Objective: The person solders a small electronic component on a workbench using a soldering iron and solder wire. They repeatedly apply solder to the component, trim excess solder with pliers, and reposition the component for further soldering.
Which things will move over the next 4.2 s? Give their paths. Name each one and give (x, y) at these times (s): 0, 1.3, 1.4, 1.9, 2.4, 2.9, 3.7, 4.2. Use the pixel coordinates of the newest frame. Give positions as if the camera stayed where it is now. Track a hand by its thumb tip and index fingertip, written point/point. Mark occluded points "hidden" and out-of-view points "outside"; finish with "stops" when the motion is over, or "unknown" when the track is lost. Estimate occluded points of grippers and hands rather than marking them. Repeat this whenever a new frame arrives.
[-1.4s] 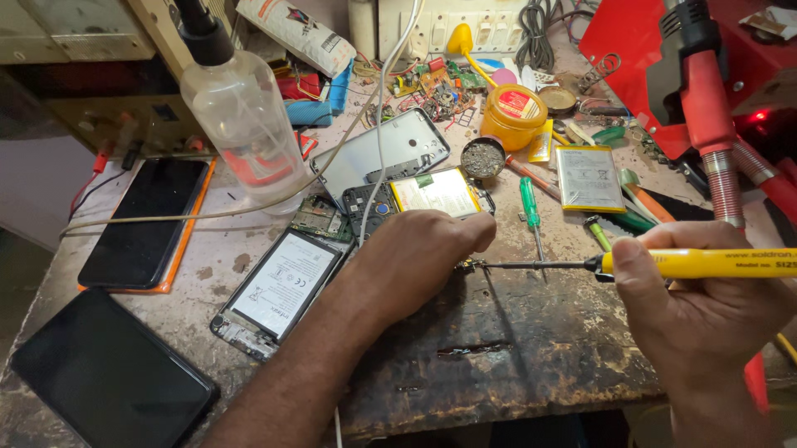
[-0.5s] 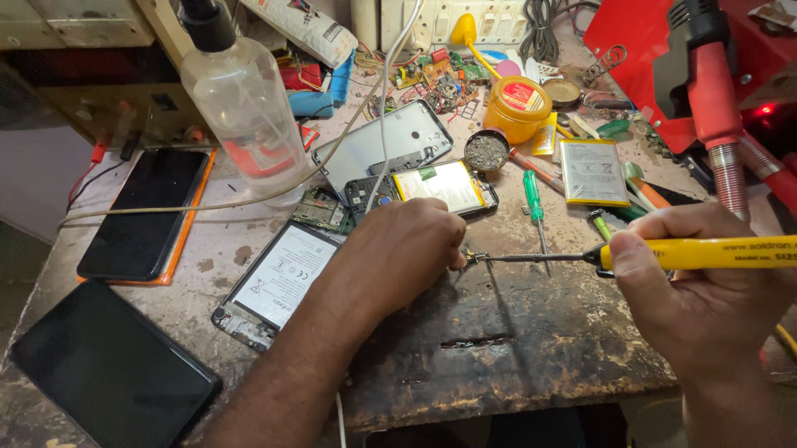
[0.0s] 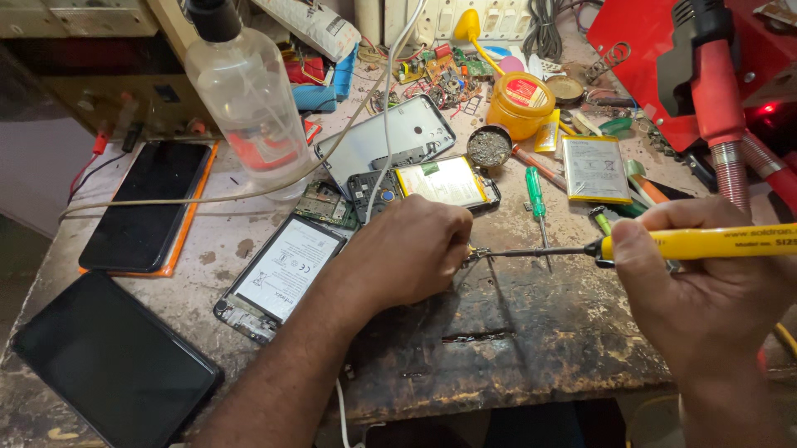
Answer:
yellow soldering iron: (648, 246) (662, 282) (663, 286) (671, 286) (696, 284) (702, 283) (718, 274) (708, 276)
solder wire on white holder: hidden hidden hidden hidden hidden hidden (517, 307) (504, 325)
small circuit board: (476, 254) (489, 265) (490, 267) (496, 268) (514, 269) (516, 269) (532, 268) (532, 268)
left hand: (460, 251)/(452, 250) (475, 271)/(469, 270) (475, 275)/(469, 271) (483, 275)/(475, 276) (509, 273)/(499, 272) (511, 280)/(505, 277) (531, 290)/(523, 286) (522, 304)/(513, 301)
right hand: (628, 221)/(645, 229) (642, 259)/(657, 273) (642, 260)/(659, 274) (651, 263)/(668, 272) (677, 259)/(688, 273) (684, 256)/(697, 269) (704, 245)/(712, 260) (691, 251)/(700, 263)

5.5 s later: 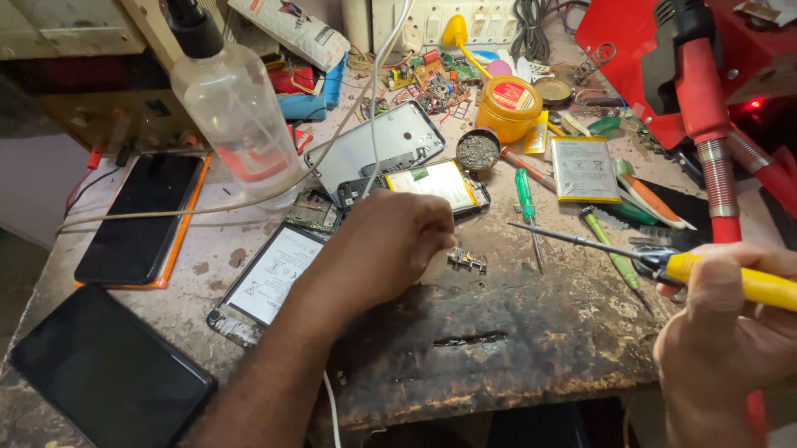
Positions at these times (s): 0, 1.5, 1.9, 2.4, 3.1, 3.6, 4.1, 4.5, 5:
yellow soldering iron: (704, 274) (650, 58) (662, 65) stops
solder wire on white holder: hidden (455, 219) (462, 224) (460, 226) (455, 217) (451, 220) (436, 215) (422, 206) (430, 212)
green-handled cutting pliers: (618, 207) (618, 207) (618, 207) (618, 207) (618, 207) (587, 187) (576, 169) (590, 141) (583, 108)
loose silver phone battery with yellow edges: (585, 169) (585, 169) (572, 176) (549, 197) stops
left hand: (444, 242)/(445, 243) (478, 206)/(468, 202) (470, 193)/(456, 199) (467, 199)/(462, 198) (466, 188)/(462, 188) (465, 186)/(456, 187) (449, 162)/(456, 193) (432, 145)/(446, 178) (442, 146)/(450, 181)
right hand: (719, 271)/(703, 278) (620, 68)/(648, 64) (596, 165)/(597, 156) (608, 153)/(613, 152) (591, 185)/(594, 163) (613, 189)/(613, 177) (589, 189)/(596, 159) (614, 171)/(593, 140) (680, 118)/(671, 112)

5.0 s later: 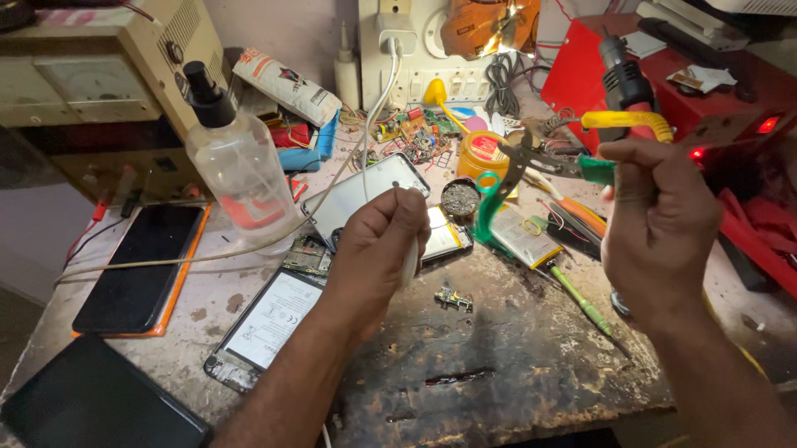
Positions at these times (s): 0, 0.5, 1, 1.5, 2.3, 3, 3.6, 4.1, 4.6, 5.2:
solder wire on white holder: (407, 255) (408, 286) (420, 319) (421, 323) (429, 314) (445, 325) (452, 329) (462, 346) (455, 343) (455, 346)
green-handled cutting pliers: hidden hidden (582, 182) (591, 211) hidden (538, 323) (539, 317) (555, 327) (535, 331) (539, 336)
left hand: (416, 194)/(425, 225) (446, 225)/(465, 242) (465, 249)/(474, 277) (472, 258)/(468, 294) (473, 260)/(481, 282) (477, 269)/(485, 293) (480, 279)/(485, 304) (500, 296)/(504, 298) (492, 295)/(500, 302) (495, 297)/(498, 307)
right hand: (621, 164)/(613, 158) (646, 213)/(584, 177) (675, 278)/(545, 194) (635, 264)/(536, 205) (590, 335)/(599, 209) (525, 384)/(520, 291) (518, 374)/(520, 276) (550, 403)/(525, 316) (549, 414)/(507, 321) (550, 407)/(516, 325)

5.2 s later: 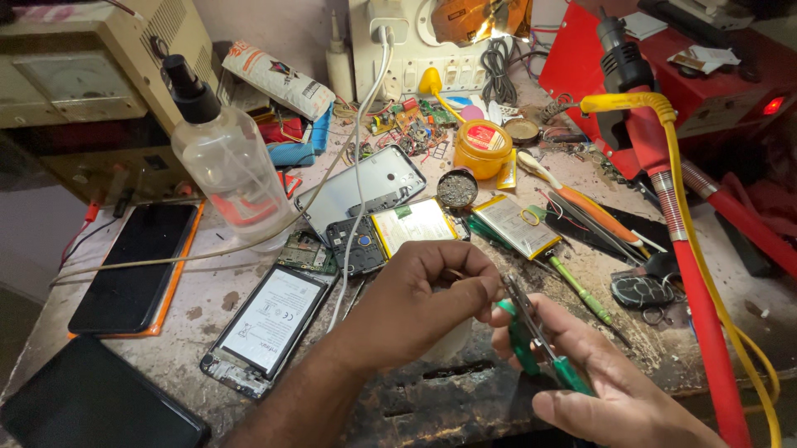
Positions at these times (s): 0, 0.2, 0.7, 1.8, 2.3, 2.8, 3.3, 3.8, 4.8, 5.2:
solder wire on white holder: (452, 339) (454, 343) (462, 356) (463, 379) (463, 383) (468, 388) (426, 301) (439, 297) (409, 255) (400, 240)
green-handled cutting pliers: (530, 326) (535, 334) (542, 353) (554, 386) (559, 393) (574, 408) (545, 418) (588, 239) (570, 188) (570, 188)
small round metal tin: (456, 189) (456, 189) (456, 189) (456, 189) (456, 189) (456, 189) (456, 189) (456, 189) (456, 190) (456, 220)
left hand: (491, 288)/(495, 298) (494, 294)/(501, 299) (507, 313)/(508, 311) (522, 341)/(522, 346) (519, 349)/(515, 359) (528, 354)/(523, 363) (459, 243)/(460, 249) (460, 251)/(460, 268) (415, 221)/(409, 223) (424, 222)/(414, 222)
right hand: (550, 398)/(516, 316) (557, 404)/(526, 326) (555, 434)/(524, 352) (590, 399)/(516, 374) (590, 392)/(519, 389) (612, 418)/(548, 428) (563, 447)/(515, 360) (561, 243)/(586, 229) (457, 214)/(446, 150) (460, 250)/(457, 183)

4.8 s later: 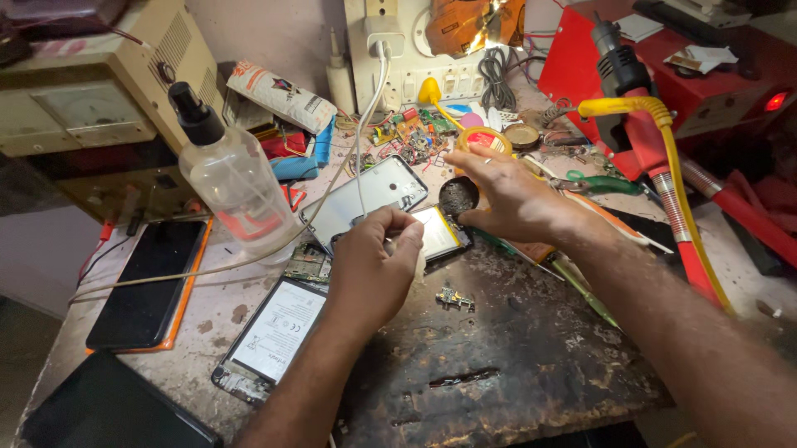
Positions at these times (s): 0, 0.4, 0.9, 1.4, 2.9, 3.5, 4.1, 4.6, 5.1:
solder wire on white holder: (415, 261) (405, 247) (413, 257) (418, 262) (424, 255) hidden hidden hidden hidden
small round metal tin: (458, 197) (458, 225) (465, 252) (457, 261) (493, 236) (493, 235) (491, 236) (484, 246) (481, 249)
left hand: (419, 227)/(414, 229) (427, 228)/(418, 229) (437, 248)/(429, 244) (436, 257)/(427, 250) (449, 247)/(443, 240) (452, 253)/(457, 241) (452, 260)/(460, 242) (453, 272)/(459, 248) (452, 276)/(458, 250)
right hand: (462, 219)/(448, 157) (465, 255)/(460, 188) (474, 286)/(476, 194) (459, 299)/(467, 197) (506, 243)/(505, 192) (510, 249)/(498, 197) (507, 252)/(490, 201) (491, 276)/(478, 212) (484, 284)/(472, 213)

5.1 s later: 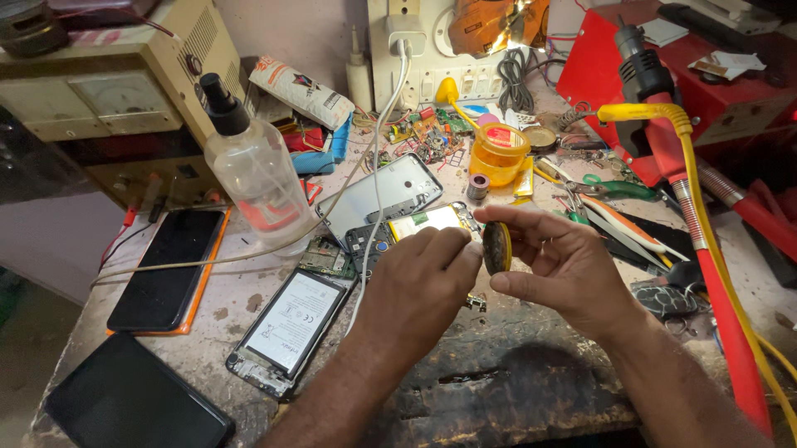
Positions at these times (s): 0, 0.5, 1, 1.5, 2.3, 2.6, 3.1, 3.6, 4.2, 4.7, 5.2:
yellow soldering iron: (615, 113) (615, 113) (615, 113) (615, 113) (688, 157) (659, 195) (636, 231) (622, 235) (610, 239) (610, 239) (608, 231)
solder wire on white holder: hidden hidden (422, 246) (430, 264) hidden hidden hidden hidden hidden hidden hidden
small round metal tin: (497, 249) (512, 199) (450, 163) (452, 175) stops
left hand: (464, 276)/(470, 251) (448, 240)/(444, 232) (421, 200)/(414, 206) (443, 230)/(445, 224) (442, 277)/(445, 274) (444, 316)/(443, 308) (446, 319)/(444, 318) (445, 318)/(444, 317) (447, 320)/(444, 319) (447, 320)/(445, 321) (459, 324)/(445, 317)
right hand: (496, 286)/(486, 214) (509, 219)/(514, 173) (447, 182)/(446, 139) (580, 138)/(616, 127) (699, 138)/(677, 160) (657, 179)/(643, 192) (645, 215)/(639, 223) (624, 225)/(620, 232) (606, 230)/(605, 234) (602, 229)/(601, 233) (597, 216)/(600, 227)

